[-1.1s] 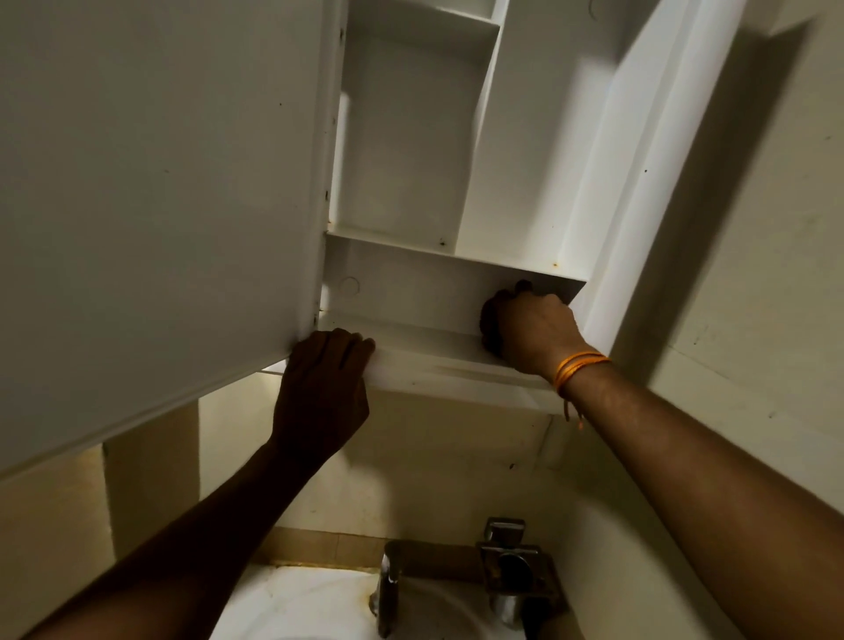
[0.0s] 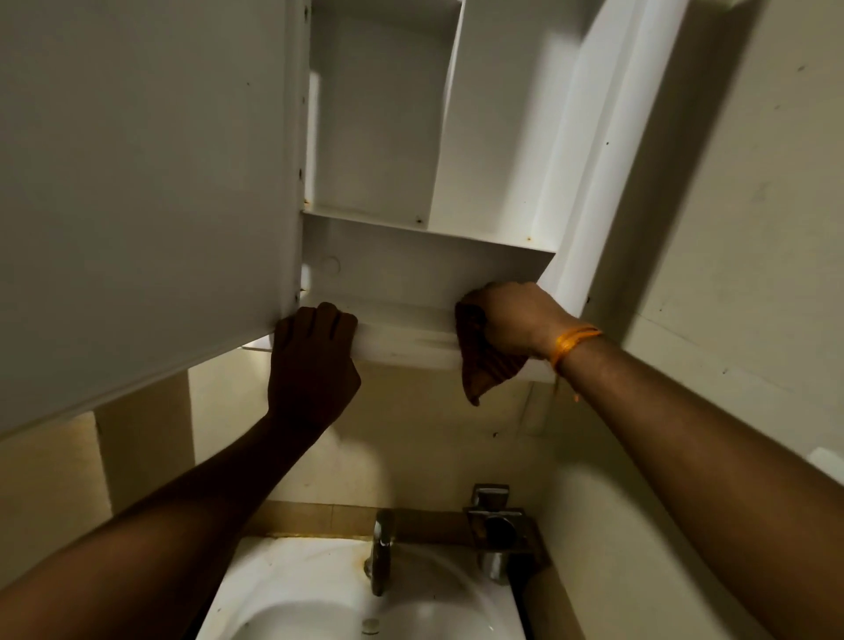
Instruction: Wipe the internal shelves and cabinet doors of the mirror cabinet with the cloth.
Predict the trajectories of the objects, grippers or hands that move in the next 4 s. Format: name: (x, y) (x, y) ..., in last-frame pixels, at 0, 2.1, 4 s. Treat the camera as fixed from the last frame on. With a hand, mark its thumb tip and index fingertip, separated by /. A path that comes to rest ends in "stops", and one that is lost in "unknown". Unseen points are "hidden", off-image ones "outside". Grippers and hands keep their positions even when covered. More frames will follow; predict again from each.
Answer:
red checkered cloth: (481, 354) (369, 354) (371, 380)
left hand: (324, 350)/(335, 331) (349, 303)/(351, 298) (339, 296)/(338, 302)
right hand: (481, 318)/(465, 307) (377, 377)/(385, 341) (381, 365)/(378, 332)

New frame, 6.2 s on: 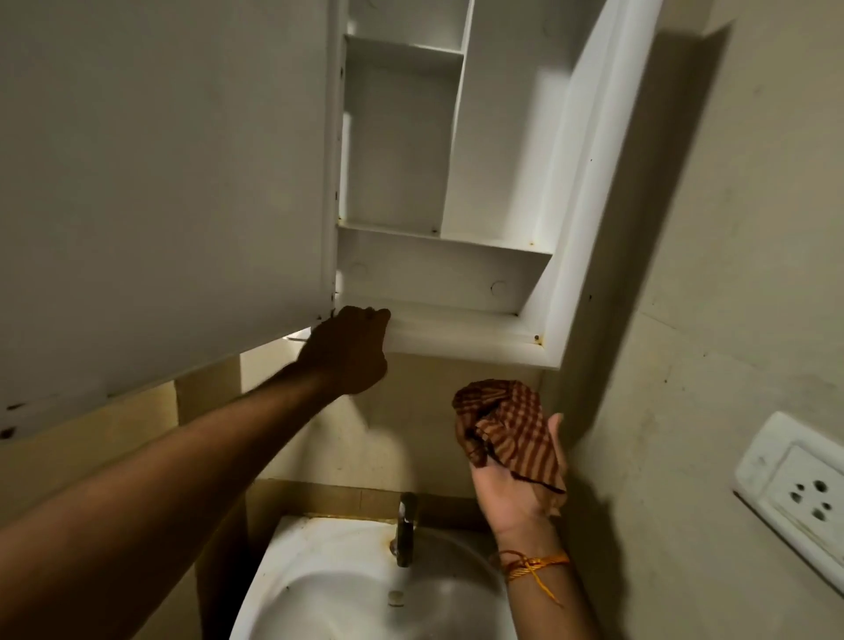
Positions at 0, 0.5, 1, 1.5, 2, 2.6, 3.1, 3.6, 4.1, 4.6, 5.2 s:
red checkered cloth: (456, 388) (413, 412) (355, 385) (326, 316) (304, 281) (278, 300) (245, 324) (306, 311) (130, 365) (219, 283) (81, 163)
mirrored cabinet door: (165, 178) (165, 178) (165, 178) (165, 178) (157, 96) (161, 110) (170, 125) (171, 123) (167, 113) (176, 99) (175, 61)
left hand: (374, 349)/(384, 310) (447, 415)/(427, 382) (371, 317)/(374, 343) (281, 299)/(235, 257) (18, 263)/outside (21, 278)/outside (5, 282)/outside (19, 272)/outside (26, 274)/outside outside outside

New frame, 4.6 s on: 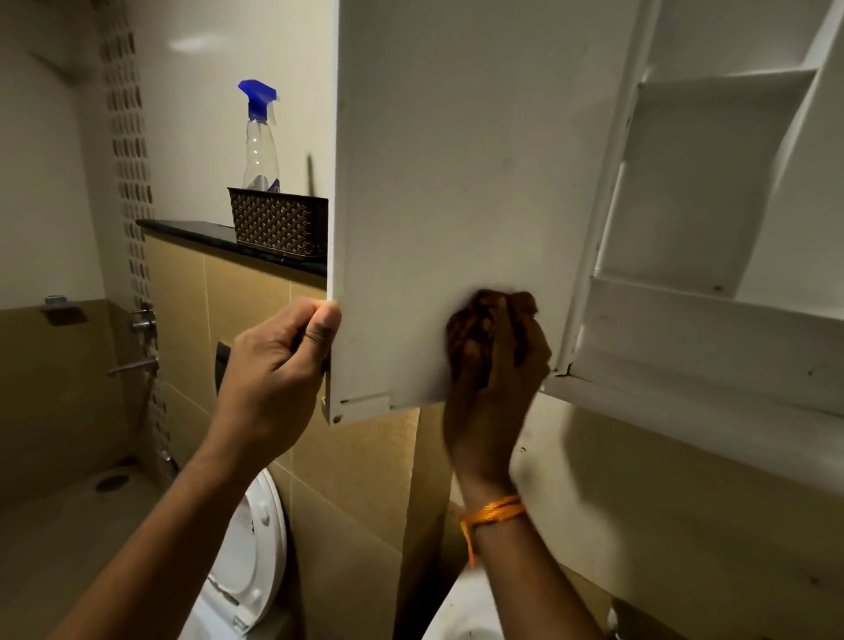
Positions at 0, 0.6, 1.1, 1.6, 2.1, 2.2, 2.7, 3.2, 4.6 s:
red checkered cloth: (483, 330) (416, 233) (383, 303) (538, 325) (397, 214) (394, 323) (405, 25) (372, 306) outside
mirrored cabinet door: (472, 172) (477, 132) (479, 142) (481, 142) (488, 125) (484, 131) (507, 158) (482, 139) (450, 144)
left hand: (333, 313)/(349, 342) (316, 257)/(324, 336) (336, 212)/(348, 246) (344, 202)/(352, 211) (341, 188)/(354, 227) (341, 183)/(345, 236) (329, 188)/(341, 243) (322, 179)/(346, 226) outside/(359, 17)
right hand: (473, 341)/(502, 306) (415, 265)/(425, 209) (381, 336)/(381, 280) (524, 346)/(552, 313) (373, 272)/(376, 204) (366, 361)/(365, 315) (400, 68)/outside (344, 323)/(346, 297) (494, 39)/outside

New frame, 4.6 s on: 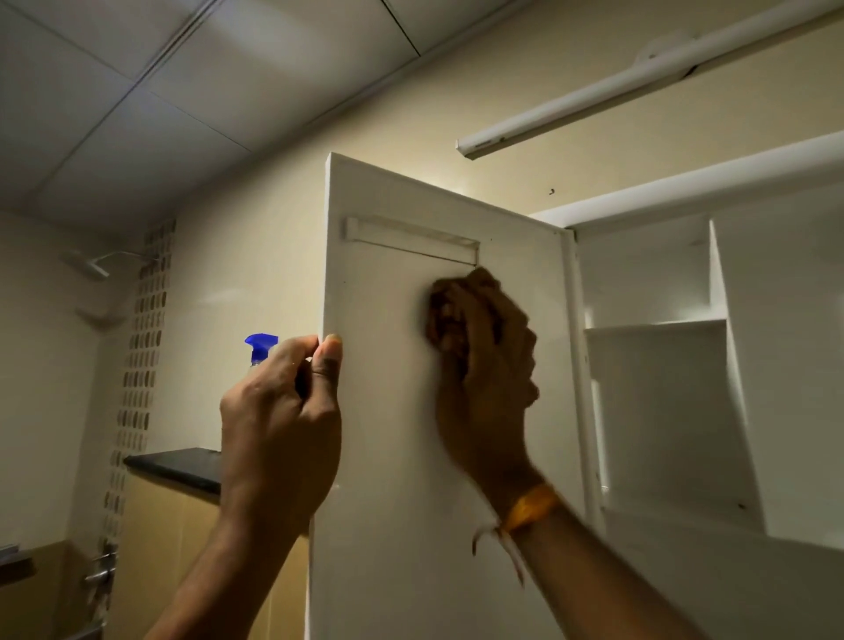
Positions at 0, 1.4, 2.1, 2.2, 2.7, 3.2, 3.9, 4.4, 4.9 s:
red checkered cloth: (455, 313) (424, 311) (557, 241) (556, 237) (391, 190) (485, 223) (504, 231) (426, 417) outside
mirrored cabinet door: (429, 429) (433, 435) (460, 406) (459, 406) (463, 405) (466, 407) (464, 433) (494, 314) (657, 280)
left hand: (334, 338)/(340, 346) (332, 350)/(335, 379) (326, 340)/(336, 374) (326, 342)/(336, 375) (333, 357)/(336, 370) (333, 358)/(333, 386) (327, 355)/(330, 386) (381, 345)/(393, 354) outside/(744, 312)
right hand: (454, 339)/(456, 288) (434, 339)/(430, 284) (565, 251)/(568, 235) (562, 255)/(563, 235) (417, 220)/(378, 150) (498, 242)/(476, 197) (516, 246)/(495, 211) (418, 439)/(409, 347) outside

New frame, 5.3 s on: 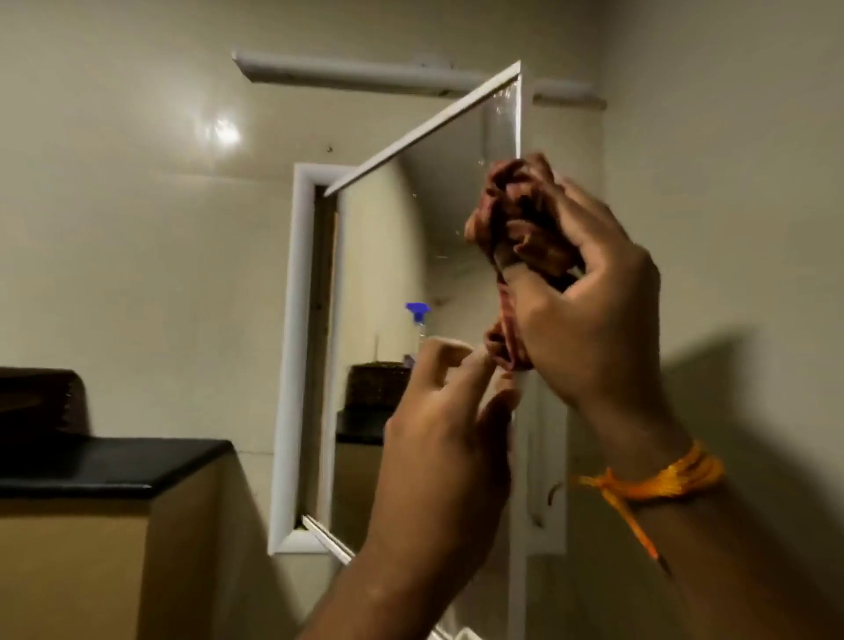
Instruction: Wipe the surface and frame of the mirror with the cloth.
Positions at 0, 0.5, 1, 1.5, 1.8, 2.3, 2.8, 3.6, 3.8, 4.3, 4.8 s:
red checkered cloth: (517, 238) (582, 598) (591, 578) (584, 557) (575, 465) (557, 270) (546, 228) (544, 190) (545, 269) (544, 465) (546, 250)
mirrored cabinet door: (415, 323) (446, 359) (419, 353) (417, 344) (421, 356) stops
left hand: (523, 393)/(533, 343) (551, 632)/(558, 595) (534, 577)/(539, 535) (532, 572)/(536, 529) (544, 456)/(542, 399) (504, 359)/(521, 264) (504, 360)/(522, 268) (506, 354)/(516, 267) (523, 379)/(523, 319) (525, 562)/(540, 503) (494, 605)/(520, 529)
right hand: (510, 254)/(533, 170) (554, 618)/(566, 551) (573, 583)/(584, 550) (568, 557)/(581, 521) (559, 463)/(577, 422) (550, 278)/(569, 233) (546, 242)/(555, 201) (545, 204)/(555, 159) (542, 281)/(561, 239) (538, 487)/(558, 435) (543, 259)/(561, 221)

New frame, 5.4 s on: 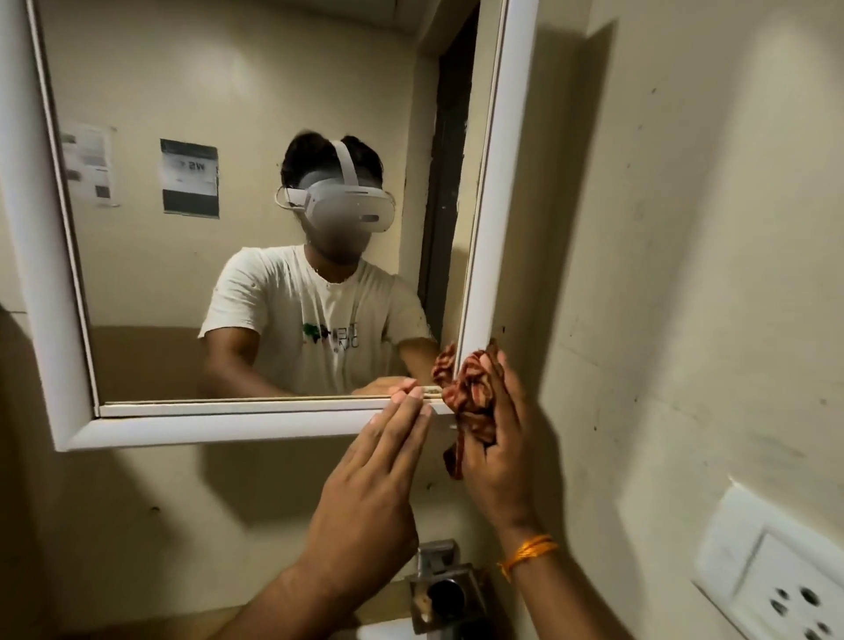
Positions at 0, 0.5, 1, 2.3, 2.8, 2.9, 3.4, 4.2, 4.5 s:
red checkered cloth: (472, 396) (443, 501) (436, 431) (64, 436) (241, 426) (195, 430) (28, 426) outside outside
left hand: (390, 499)/(424, 408) (382, 495)/(422, 408) (233, 514)/(239, 427) (51, 495)/(4, 382) (32, 505)/outside (21, 499)/outside outside outside outside
right hand: (466, 414)/(489, 353) (430, 517)/(470, 455) (412, 440)/(458, 416) (71, 482)/(74, 414) (260, 492)/(241, 407) (218, 494)/(188, 415) (83, 446)/(36, 391) (41, 354)/outside outside

